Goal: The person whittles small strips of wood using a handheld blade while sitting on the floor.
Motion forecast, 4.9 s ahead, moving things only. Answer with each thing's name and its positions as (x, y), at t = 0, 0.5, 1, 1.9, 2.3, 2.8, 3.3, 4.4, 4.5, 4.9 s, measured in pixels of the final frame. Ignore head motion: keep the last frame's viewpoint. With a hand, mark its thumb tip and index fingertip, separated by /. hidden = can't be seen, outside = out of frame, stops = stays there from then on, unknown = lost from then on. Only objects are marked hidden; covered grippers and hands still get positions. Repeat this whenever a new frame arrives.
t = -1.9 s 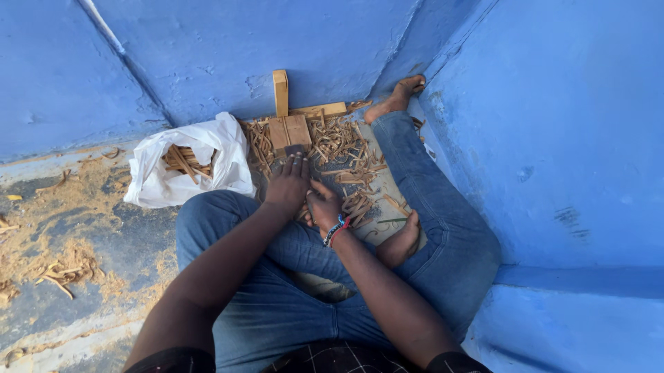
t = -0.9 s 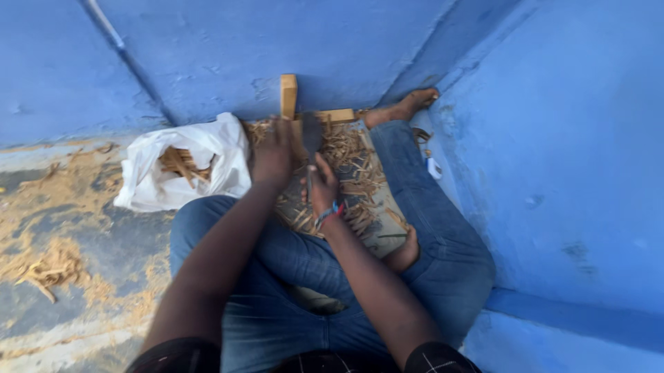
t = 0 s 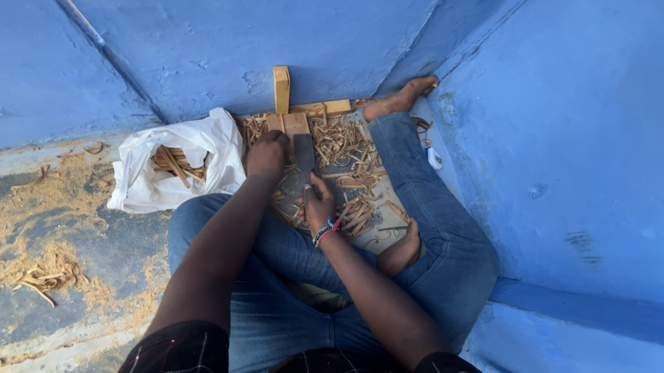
wide dark metal chisel: (306, 170) (303, 176) (297, 171) (339, 157) (325, 164) (318, 164) (299, 173) (295, 162) (294, 161) (291, 142)
thin wood strip: (283, 125) (282, 131) (280, 126) (287, 146) (282, 146) (280, 125) hidden (280, 124) (280, 122) (281, 116)
left hand: (279, 152)/(287, 144) (282, 149)/(273, 123) (275, 146)/(271, 118) (271, 145)/(276, 137) (264, 139)/(276, 123) (288, 153)/(287, 141) (272, 159)/(272, 134) (279, 149)/(280, 124) (282, 151)/(281, 123) (275, 149)/(268, 113)
right hand: (306, 188)/(310, 175) (307, 190)/(307, 179) (303, 184)/(302, 174) (340, 173)/(342, 162) (328, 180)/(328, 169) (320, 180)/(322, 168) (303, 193)/(304, 182) (301, 181)/(300, 172) (297, 174)/(297, 166) (301, 156)/(299, 147)

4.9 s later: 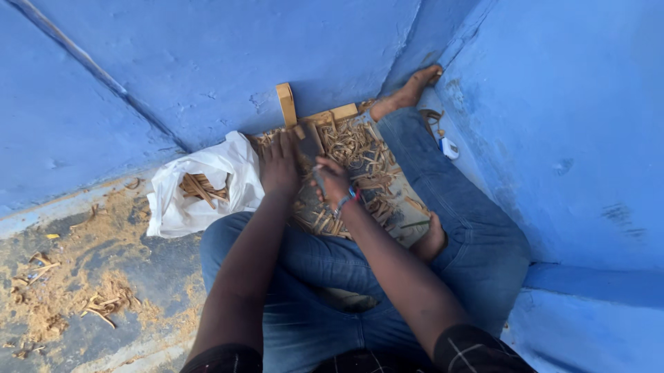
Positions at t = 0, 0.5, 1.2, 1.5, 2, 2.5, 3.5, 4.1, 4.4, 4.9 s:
wide dark metal chisel: (310, 155) (336, 169) (328, 177) (322, 180) (324, 177) (319, 160) (340, 166) (344, 161) (337, 174) (360, 180)
thin wood strip: (299, 133) (301, 138) (300, 142) (302, 141) (305, 140) (304, 138) (303, 133) (297, 153) (294, 163) (342, 201)
left hand: (295, 163)/(285, 131) (306, 161)/(309, 157) (298, 164)/(301, 158) (301, 161)/(287, 137) (301, 163)/(288, 134) (301, 162)/(285, 133) (316, 158)/(306, 138) (294, 154)/(294, 153) (282, 167)/(285, 161) (322, 200)/(333, 200)
right hand: (320, 168)/(319, 159) (340, 186)/(339, 175) (333, 189)/(332, 181) (330, 193)/(328, 184) (331, 191)/(329, 184) (326, 179)/(325, 173) (348, 183)/(346, 173) (346, 177)/(345, 173) (343, 191)/(341, 180) (363, 199)/(362, 184)

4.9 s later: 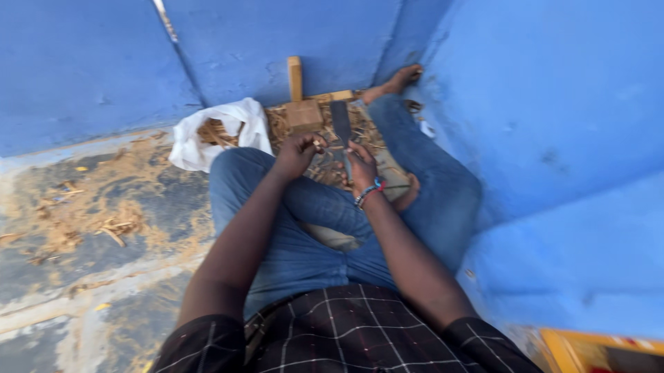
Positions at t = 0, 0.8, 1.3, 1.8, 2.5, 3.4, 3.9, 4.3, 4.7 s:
wide dark metal chisel: (344, 137) (340, 11) (331, 113) (363, 110) (300, 109) (281, 135) (311, 132) (316, 136) (319, 139)
thin wood strip: (330, 148) (318, 108) (309, 66) (301, 107) (271, 86) (263, 88) (289, 120) (301, 137) (300, 123)
left hand: (314, 147)/(323, 146) (316, 141)/(314, 131) (316, 94)/(296, 29) (299, 115)/(303, 102) (269, 84)/(268, 76) (254, 77)/(269, 80) (293, 121)/(294, 120) (289, 126)/(292, 123) (299, 135)/(296, 126)
right hand: (346, 151)/(346, 142) (340, 25)/(346, 14) (337, 127)/(339, 120) (365, 126)/(368, 116) (311, 130)/(310, 115) (293, 156)/(291, 143) (315, 149)/(316, 140) (318, 152)/(322, 142) (320, 153)/(324, 148)

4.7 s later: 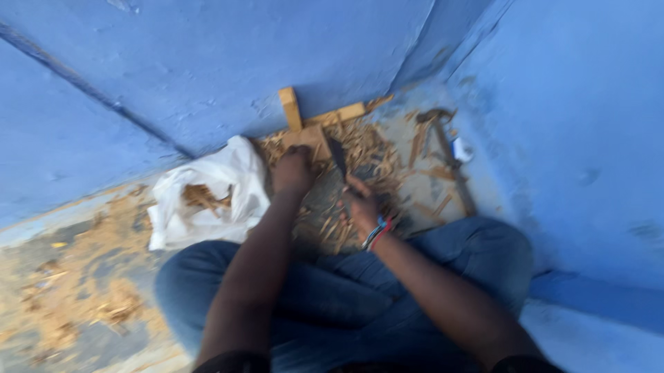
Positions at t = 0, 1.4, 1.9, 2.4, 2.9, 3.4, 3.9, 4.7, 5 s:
wide dark metal chisel: (341, 170) (334, 170) (342, 170) (362, 173) (453, 175) (414, 146) (402, 136) (356, 147) (364, 156)
thin wood strip: (314, 150) (309, 130) (284, 162) hidden hidden hidden hidden hidden hidden
flat wood strip: hidden hidden hidden hidden hidden hidden (371, 203) (343, 196) (333, 189)
left hand: (316, 167)/(310, 153) (310, 138)/(301, 123) (279, 158)/(286, 150) (199, 182)/(183, 172) (326, 216)/(323, 202) (369, 224)/(375, 213) (366, 213)/(366, 203) (344, 175)/(349, 174) (329, 169)/(332, 163)
right hand: (345, 190)/(348, 177) (337, 188)/(339, 176) (344, 188)/(345, 176) (367, 179)/(363, 168) (460, 154)/(461, 157) (414, 151)/(419, 137) (398, 148)/(399, 141) (361, 172)/(362, 157) (365, 167)/(366, 159)

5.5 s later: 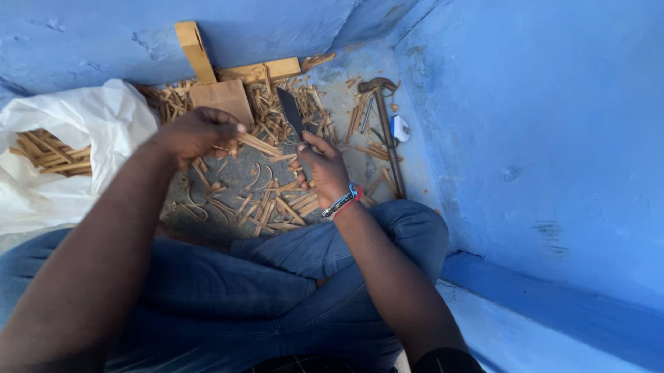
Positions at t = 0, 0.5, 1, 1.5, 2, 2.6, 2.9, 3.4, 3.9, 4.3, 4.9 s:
wide dark metal chisel: (297, 126) (280, 151) (280, 148) (284, 135) (294, 129) (285, 139) (265, 120) (258, 138) (260, 145) (260, 151) (251, 153)
flat wood strip: (259, 145) (246, 198) (222, 223) (222, 153) (219, 126) (207, 113) (210, 109) (209, 99) (214, 92) (218, 96) (232, 106)
left hand: (247, 128)/(243, 132) (235, 177)/(242, 174) (209, 198)/(213, 194) (202, 136)/(211, 133) (204, 101)/(211, 82) (223, 139)/(222, 133) (219, 131)/(221, 124) (227, 130)/(226, 120) (217, 126)/(224, 90) (228, 151)/(229, 108) (252, 162)/(247, 132)
right hand: (302, 146)/(303, 134) (283, 170)/(285, 156) (279, 171)/(284, 154) (283, 161)/(288, 145) (292, 149)/(298, 135) (283, 161)/(289, 142) (268, 148)/(272, 133) (259, 160)/(264, 144) (259, 173)/(264, 156) (264, 178)/(269, 154) (261, 183)/(257, 169)

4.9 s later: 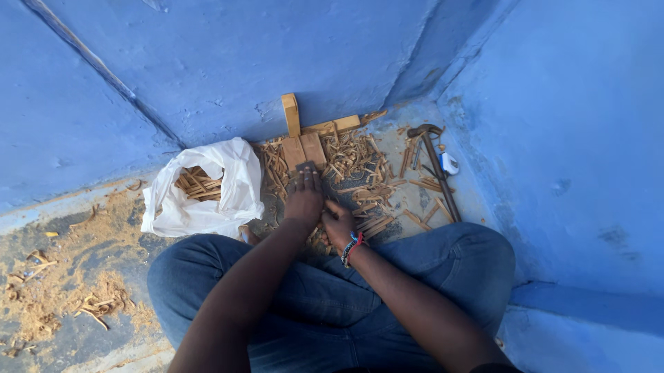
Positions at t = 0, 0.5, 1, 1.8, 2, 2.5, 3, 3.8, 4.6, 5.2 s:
wide dark metal chisel: (315, 186) (315, 172) (308, 162) (333, 145) (361, 147) (341, 160) (324, 167) (324, 175) (328, 185) (322, 188)
left hand: (316, 195)/(313, 170) (318, 188)/(317, 170) (312, 175)/(309, 158) (288, 155)/(282, 132) (291, 161)/(288, 136) (301, 161)/(298, 159) (300, 167)/(301, 162) (300, 171)/(299, 166) (303, 181)/(299, 149) (319, 186)/(313, 159)
right hand: (322, 211)/(319, 200) (324, 198)/(320, 188) (317, 186)/(314, 174) (334, 165)/(339, 149) (358, 169)/(367, 157) (340, 178)/(345, 166) (325, 182)/(329, 172) (327, 190)/(328, 178) (329, 198)/(331, 185) (323, 204)/(324, 193)

